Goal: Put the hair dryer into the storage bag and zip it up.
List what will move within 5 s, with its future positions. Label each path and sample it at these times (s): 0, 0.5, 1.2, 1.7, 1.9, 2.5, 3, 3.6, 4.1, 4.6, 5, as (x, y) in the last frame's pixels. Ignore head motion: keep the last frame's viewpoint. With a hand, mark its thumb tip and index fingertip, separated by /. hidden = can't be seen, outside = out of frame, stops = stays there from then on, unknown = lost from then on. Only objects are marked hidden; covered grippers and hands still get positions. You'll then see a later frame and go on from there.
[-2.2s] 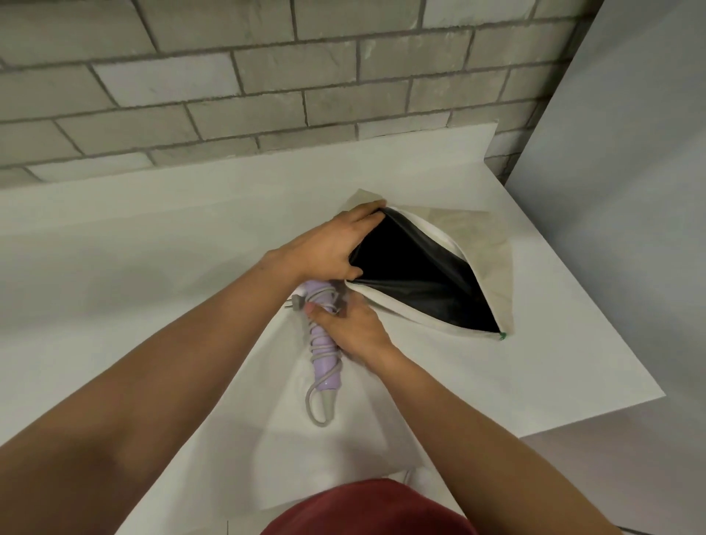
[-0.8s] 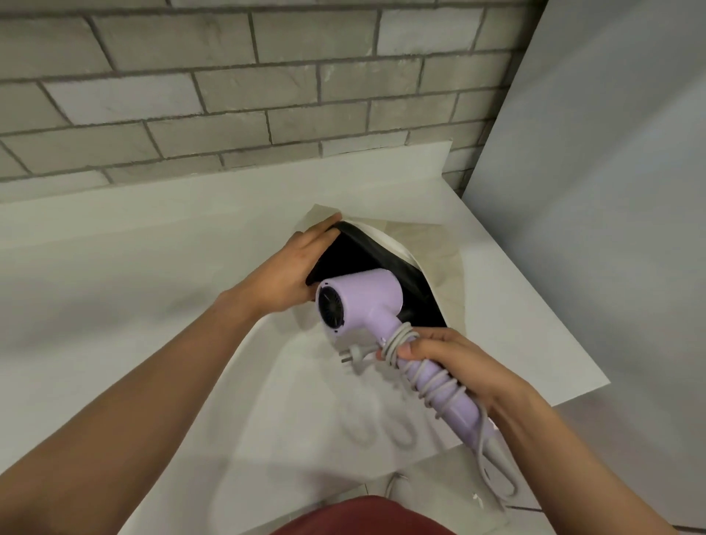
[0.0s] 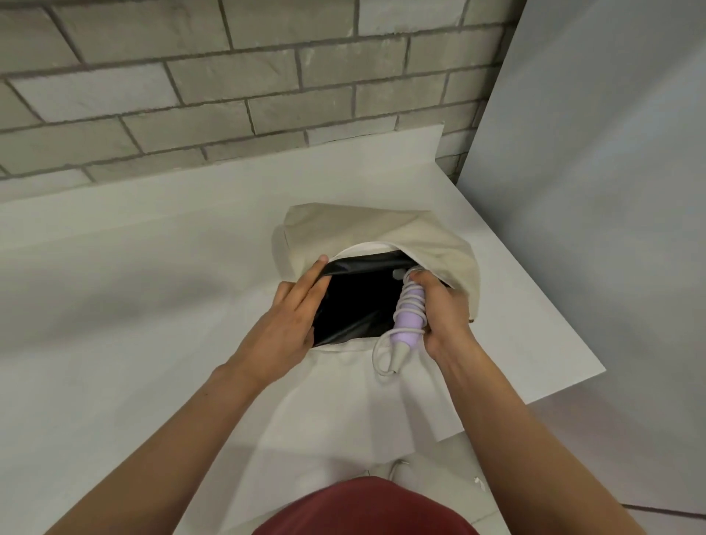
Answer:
purple hair dryer with wrapped cord: (411, 293) (389, 301) (385, 301) (339, 294) (346, 290) (337, 272) (337, 272) hidden hidden hidden hidden
beige zippered storage bag: (379, 268) (381, 277) (378, 277) (379, 268) (377, 274) (379, 279) (377, 283) (373, 270) (376, 267) (392, 275) (384, 269)
left hand: (302, 331)/(326, 272) (316, 345)/(331, 284) (322, 348)/(327, 285) (319, 337)/(318, 268) (320, 338)/(314, 269) (312, 314)/(305, 257) (282, 295)/(308, 256) (276, 295)/(284, 278) (253, 270)/(240, 267) (316, 290)/(303, 274) (513, 320)/(475, 307)
right hand: (408, 278)/(405, 280) (399, 279)/(399, 292) (373, 339)/(362, 319) (345, 304)/(348, 277) (336, 329)/(339, 299) (330, 320)/(329, 302) (474, 336)/(460, 311) (484, 308)/(474, 293) (504, 304)/(492, 295) (502, 301)/(492, 287) (496, 302)/(494, 290)

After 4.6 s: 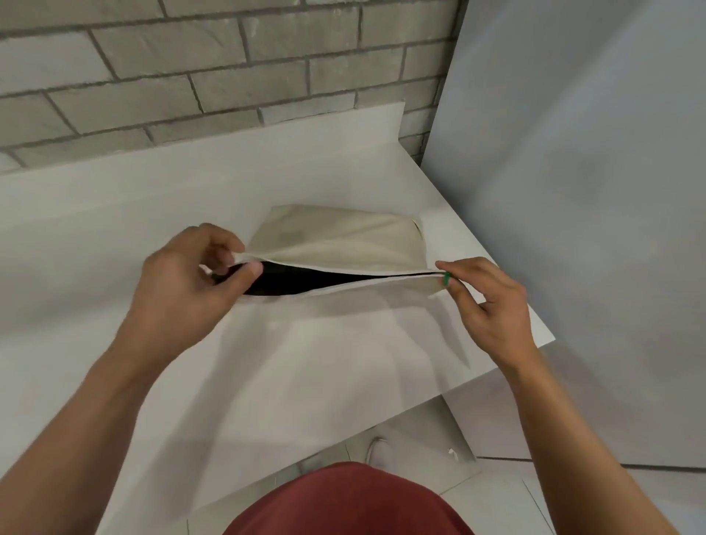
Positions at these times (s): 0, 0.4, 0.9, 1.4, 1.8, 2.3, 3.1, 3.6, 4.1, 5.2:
beige zippered storage bag: (340, 254) (329, 247) (326, 265) (319, 267) (321, 265) (325, 266) (330, 274) (340, 276) (334, 278) (343, 255)
left hand: (259, 272)/(244, 256) (452, 293)/(419, 282) (398, 280)/(398, 291) (365, 291)/(371, 297) (333, 290)/(333, 299) (304, 295)/(305, 302) (220, 307)/(220, 310) (235, 296)/(238, 285) (223, 267)/(232, 282) (302, 277)/(284, 258)
right hand: (452, 276)/(442, 262) (441, 277)/(438, 265) (441, 279)/(440, 273) (383, 317)/(386, 273) (401, 296)/(396, 296) (317, 297)/(312, 287) (288, 304)/(289, 306) (307, 309)/(294, 299) (449, 301)/(440, 299) (401, 255)/(413, 232)

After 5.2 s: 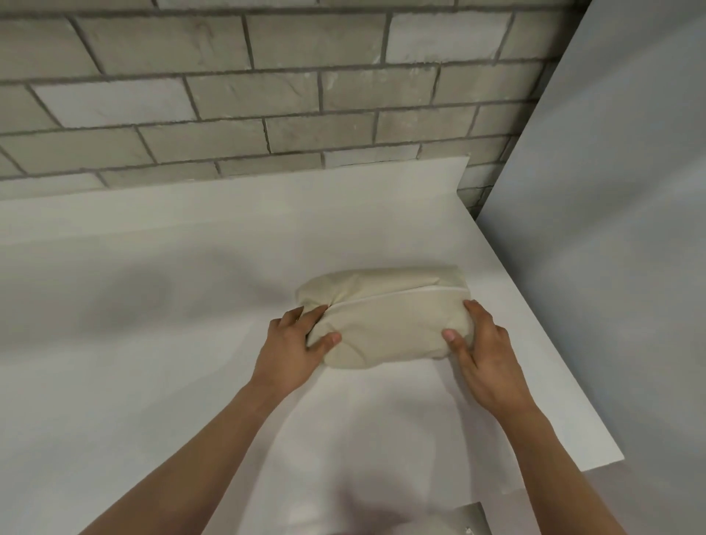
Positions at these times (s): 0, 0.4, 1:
beige zippered storage bag: (386, 315) (385, 238) (379, 210)
left hand: (340, 334)/(324, 307) (349, 254)/(332, 244) (346, 221)/(321, 201)
right hand: (449, 328)/(465, 302) (440, 244)/(449, 223) (426, 211)/(439, 192)

